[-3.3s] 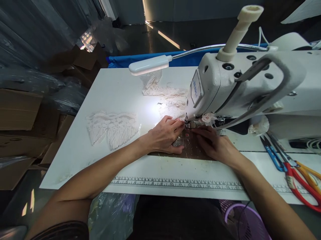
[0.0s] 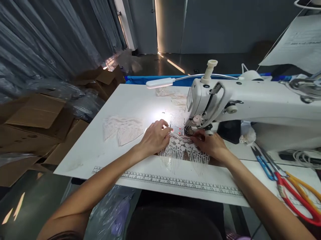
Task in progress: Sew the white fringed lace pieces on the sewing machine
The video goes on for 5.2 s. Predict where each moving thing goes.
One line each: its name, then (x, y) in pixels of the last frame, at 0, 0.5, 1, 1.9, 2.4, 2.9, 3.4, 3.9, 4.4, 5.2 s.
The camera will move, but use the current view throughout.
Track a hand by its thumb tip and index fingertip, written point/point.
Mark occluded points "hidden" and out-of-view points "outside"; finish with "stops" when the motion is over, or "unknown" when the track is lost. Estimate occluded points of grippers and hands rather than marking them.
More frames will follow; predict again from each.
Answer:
white fringed lace piece: (184, 147) (185, 149) (173, 150) (173, 144) (173, 145) (172, 146) (175, 150) (177, 146) (178, 145) (180, 145)
left hand: (170, 136)/(172, 133) (181, 152)/(180, 141) (175, 148)/(171, 134) (173, 141)/(167, 129) (174, 142)/(167, 129) (173, 142)/(167, 130) (181, 145)/(183, 141) (182, 143)/(183, 136) (182, 143)/(184, 134) (182, 144)/(184, 141)
right hand: (192, 137)/(195, 137) (194, 141)/(197, 142) (190, 145)/(185, 140) (189, 147)/(181, 139) (191, 154)/(181, 148) (190, 155)/(180, 148) (190, 154)/(180, 147) (191, 152)/(182, 144) (191, 150)/(183, 144) (191, 148)/(184, 141)

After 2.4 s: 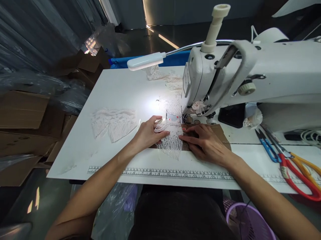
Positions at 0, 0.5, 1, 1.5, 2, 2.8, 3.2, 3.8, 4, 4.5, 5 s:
white fringed lace piece: (170, 137) (170, 138) (172, 141) (174, 137) (176, 136) (178, 136) (178, 134) (176, 128) (173, 123) (175, 122) (175, 120)
left hand: (171, 133)/(162, 119) (170, 134)/(163, 120) (179, 136)/(181, 131) (180, 134)/(181, 125) (180, 134)/(182, 123) (180, 135)/(183, 131) (181, 133)/(182, 125) (178, 119)/(179, 113) (178, 113)/(175, 105) (181, 140)/(179, 137) (181, 136)/(182, 136)
right hand: (190, 144)/(179, 139) (189, 145)/(179, 139) (190, 145)/(178, 138) (190, 142)/(181, 135) (190, 141)/(181, 134) (190, 138)/(182, 132) unknown

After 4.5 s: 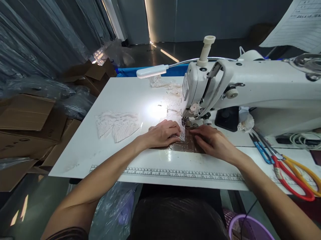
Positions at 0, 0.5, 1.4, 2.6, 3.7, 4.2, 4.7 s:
white fringed lace piece: (175, 124) (175, 122) (176, 121) (175, 122) (173, 114) (172, 112) (172, 111)
left hand: (181, 140)/(179, 138) (180, 137)/(181, 137) (181, 137)/(182, 138) (178, 144)/(180, 142) (178, 141)/(182, 131) (179, 139)/(182, 126) (181, 140)/(182, 124)
right hand: (196, 138)/(189, 133) (187, 136)/(184, 136) (191, 144)/(180, 142) (192, 137)/(183, 132) (190, 134)/(182, 129) (192, 134)/(185, 127) (197, 122)/(193, 126)

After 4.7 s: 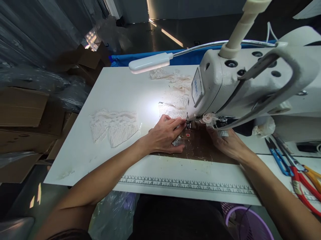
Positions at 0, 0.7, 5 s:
white fringed lace piece: (176, 111) (180, 97) (177, 129)
left hand: (185, 147)/(187, 128) (184, 112)/(183, 98) (193, 177)/(191, 174)
right hand: (205, 127)/(200, 130) (200, 152)/(197, 138) (210, 203)/(209, 163)

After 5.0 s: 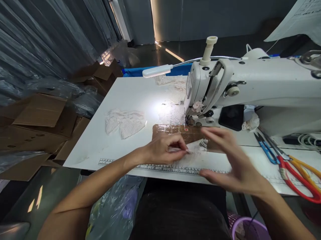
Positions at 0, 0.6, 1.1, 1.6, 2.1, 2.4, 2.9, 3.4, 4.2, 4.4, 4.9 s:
white fringed lace piece: (193, 155) (187, 138) (192, 140) (181, 138) (174, 136) (172, 136) (172, 136) (172, 135) (171, 136) (171, 136) (176, 138)
left hand: (187, 154)/(186, 152) (178, 113)/(179, 113) (180, 140)/(186, 136) (174, 127)/(178, 126) (174, 133)/(169, 120) (170, 131)/(167, 120) (169, 131)/(166, 121) (170, 132)/(166, 120) (169, 127)/(166, 119) (169, 122)/(169, 118) (179, 135)/(182, 130)
right hand: (200, 169)/(198, 137) (198, 130)/(202, 134) (199, 135)/(203, 134) (182, 132)/(182, 132) (190, 136)/(183, 130) (189, 133)/(182, 125) (190, 134)/(182, 127) (194, 133)/(184, 128) (190, 143)/(180, 140) stops

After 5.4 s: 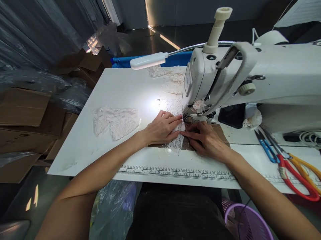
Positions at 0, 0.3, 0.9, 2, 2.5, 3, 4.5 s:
white fringed lace piece: (176, 136) (176, 136) (177, 136) (177, 127) (177, 122) (175, 120) (176, 119)
left hand: (180, 133)/(183, 123) (179, 133)/(185, 124) (181, 131)/(183, 124) (179, 121)/(179, 116) (177, 123)/(174, 123) (179, 130)/(177, 133) (180, 136)/(179, 136)
right hand: (190, 140)/(180, 135) (190, 140)/(181, 135) (190, 140)/(181, 134) (189, 134)/(182, 129) (197, 130)/(188, 122) (186, 142)/(185, 132) (194, 133)/(184, 126)

